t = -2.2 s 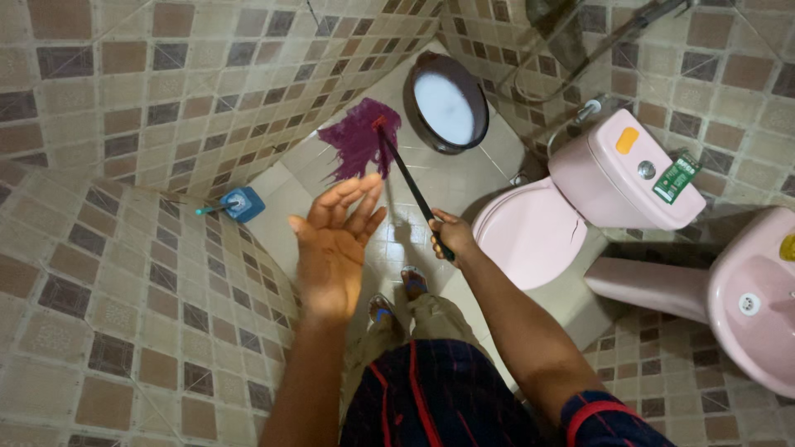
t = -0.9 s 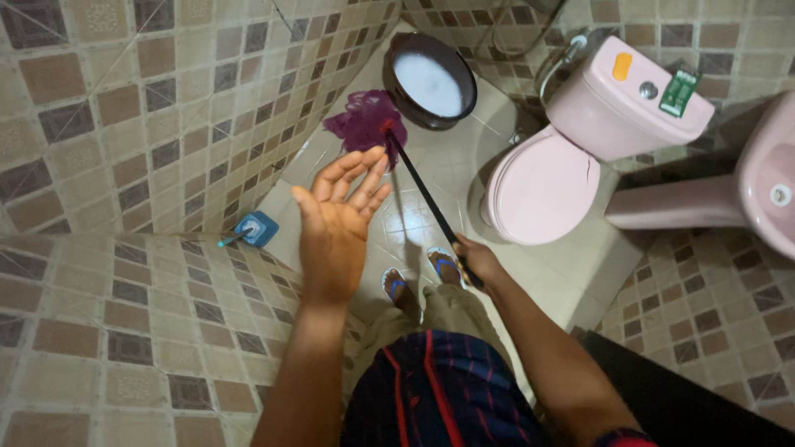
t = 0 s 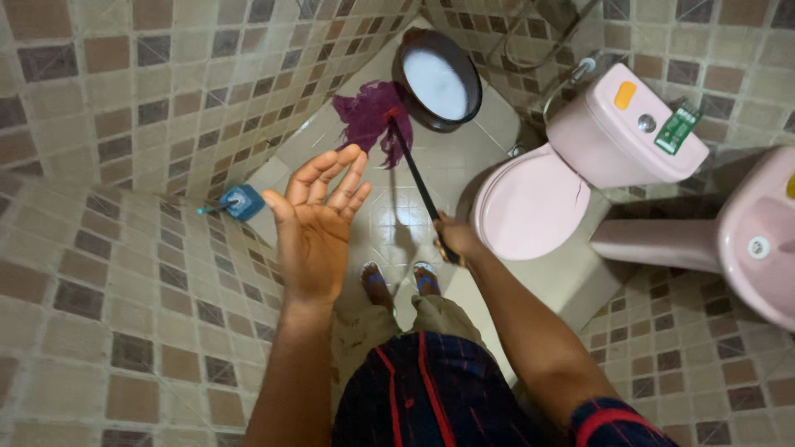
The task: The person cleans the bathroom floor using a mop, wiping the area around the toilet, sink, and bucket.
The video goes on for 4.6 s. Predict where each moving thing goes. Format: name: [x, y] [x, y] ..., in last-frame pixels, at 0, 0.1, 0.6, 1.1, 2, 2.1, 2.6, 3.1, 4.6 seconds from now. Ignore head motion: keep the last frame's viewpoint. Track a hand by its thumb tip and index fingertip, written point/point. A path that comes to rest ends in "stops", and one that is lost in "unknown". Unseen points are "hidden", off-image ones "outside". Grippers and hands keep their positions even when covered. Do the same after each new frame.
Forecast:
purple string mop with black handle: [396, 127] [397, 136] [389, 171] [339, 138] [304, 150] [301, 146] [324, 182] [308, 179] [318, 249]
left hand: [265, 197]/[331, 156] [285, 201]/[347, 157] [304, 219]/[361, 168] [170, 258]/[232, 196] [101, 257]/[172, 195] [100, 274]/[165, 209] [172, 278]/[224, 205] [184, 354]/[217, 269] outside/[244, 415]
right hand: [436, 222]/[436, 211] [451, 239]/[447, 237] [462, 267]/[461, 254] [403, 229]/[402, 213] [377, 242]/[378, 228] [369, 229]/[370, 216] [420, 262]/[414, 243] [412, 237]/[409, 221] [433, 318]/[425, 298]

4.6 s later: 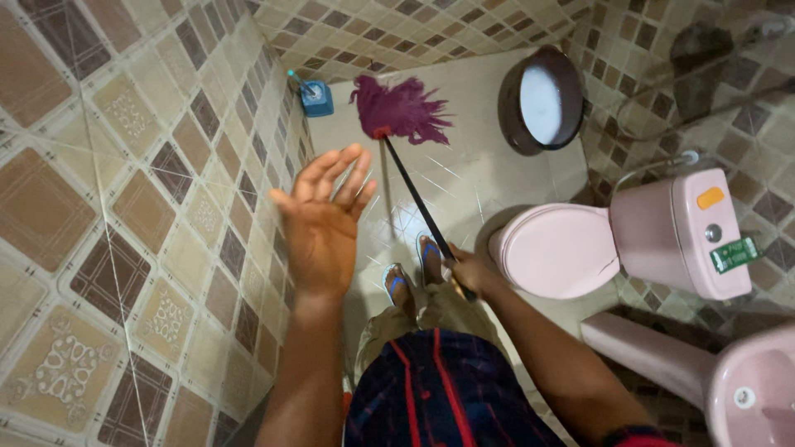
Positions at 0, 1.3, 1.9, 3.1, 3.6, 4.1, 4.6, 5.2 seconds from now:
purple string mop with black handle: [388, 143] [435, 180] [407, 148] [374, 190] [397, 207] [387, 194] [411, 232] [369, 225]
left hand: [271, 196]/[332, 154] [439, 240]/[483, 184] [398, 299]/[439, 239] [262, 381]/[324, 306] [309, 320]/[370, 266] [344, 394]/[391, 317] [394, 396]/[437, 317] outside/[338, 411]
right hand: [446, 262]/[446, 244] [505, 277]/[495, 263] [456, 227]/[452, 228] [428, 289]/[425, 283] [452, 311]/[443, 301] [443, 272]/[440, 271] [496, 320]/[488, 303] [426, 303]/[425, 301]

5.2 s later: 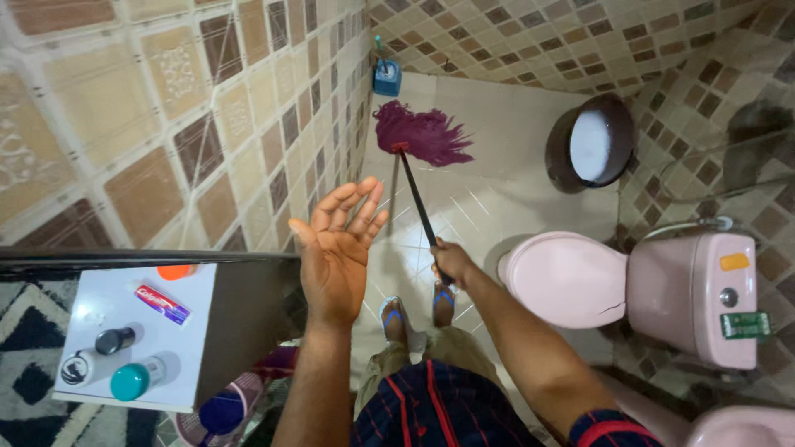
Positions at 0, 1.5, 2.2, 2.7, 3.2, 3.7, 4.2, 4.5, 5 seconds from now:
purple string mop with black handle: [404, 158] [402, 210] [404, 199] [414, 225] [396, 203] [409, 227] [420, 208] [447, 234] [465, 229]
left hand: [291, 224]/[351, 187] [296, 253]/[363, 223] [326, 298]/[385, 258] [357, 279]/[420, 248] [269, 280]/[343, 250] [322, 254]/[393, 238] [354, 285]/[415, 253] [414, 279]/[473, 253] [450, 281]/[503, 255]
right hand: [430, 247]/[430, 249] [435, 334]/[435, 319] [439, 305]/[439, 295] [455, 346]/[454, 329] [413, 303]/[415, 293] [436, 364]/[440, 344] [449, 304]/[445, 293] [498, 344]/[490, 331] [499, 339]/[495, 325]

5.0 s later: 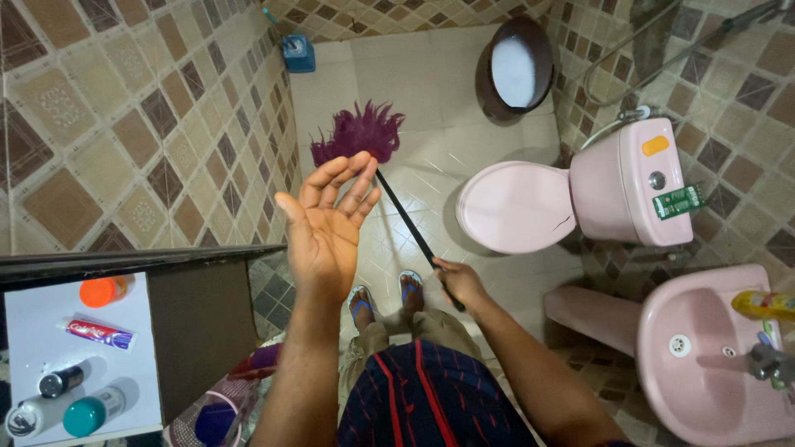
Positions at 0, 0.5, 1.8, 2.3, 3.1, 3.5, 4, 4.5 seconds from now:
purple string mop with black handle: [379, 174] [383, 160] [392, 163] [372, 120] [369, 125] [380, 81] [403, 97] [428, 73]
left hand: [276, 198]/[341, 164] [293, 200]/[354, 164] [296, 170]/[361, 139] [210, 130]/[284, 104] [189, 56]/[266, 48] [185, 30]/[264, 28] [236, 13]/[309, 13] outside
right hand: [437, 272]/[433, 261] [449, 263]/[444, 253] [460, 284]/[456, 272] [412, 217]/[415, 207] [405, 250]/[407, 241] [402, 188]/[405, 181] [426, 220]/[430, 214] [433, 187]/[437, 181]

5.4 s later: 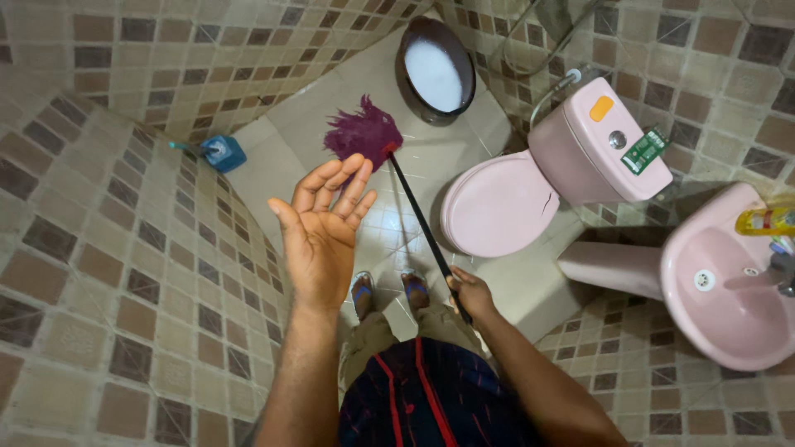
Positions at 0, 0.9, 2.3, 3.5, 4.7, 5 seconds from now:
purple string mop with black handle: [394, 160] [370, 181] [395, 171] [360, 198] [361, 210] [362, 235]
left hand: [269, 203]/[335, 165] [261, 181]/[335, 168] [285, 299]/[346, 246] [159, 423]/[236, 355] [185, 432]/[256, 356] [227, 405]/[291, 333]
right hand: [448, 278]/[447, 267] [411, 320]/[414, 309] [435, 263]/[437, 249] [395, 288]/[397, 274] [405, 298]/[406, 282] [437, 331]/[434, 308]

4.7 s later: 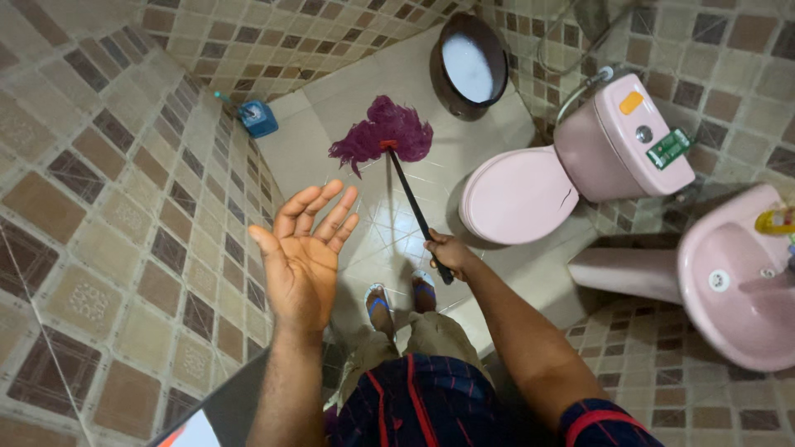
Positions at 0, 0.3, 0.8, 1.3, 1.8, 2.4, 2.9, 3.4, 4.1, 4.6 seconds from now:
purple string mop with black handle: [394, 155] [393, 178] [385, 180] [362, 161] [353, 193] [318, 166] [314, 207] [296, 178] [316, 208] [284, 183]
left hand: [250, 229]/[315, 191] [290, 215]/[350, 174] [300, 222]/[354, 176] [245, 274]/[296, 217] [226, 233]/[286, 186] [119, 299]/[193, 239] [134, 254]/[202, 203] [101, 292]/[171, 227] [164, 260]/[217, 195] [166, 316]/[205, 247]
right hand: [425, 245]/[427, 235] [454, 279]/[451, 261] [462, 268]/[459, 253] [418, 248]/[416, 235] [435, 290]/[432, 272] [369, 251]/[371, 236] [393, 297]/[392, 278] [378, 245]/[382, 228] [409, 270]/[402, 255] [373, 239]/[369, 225]

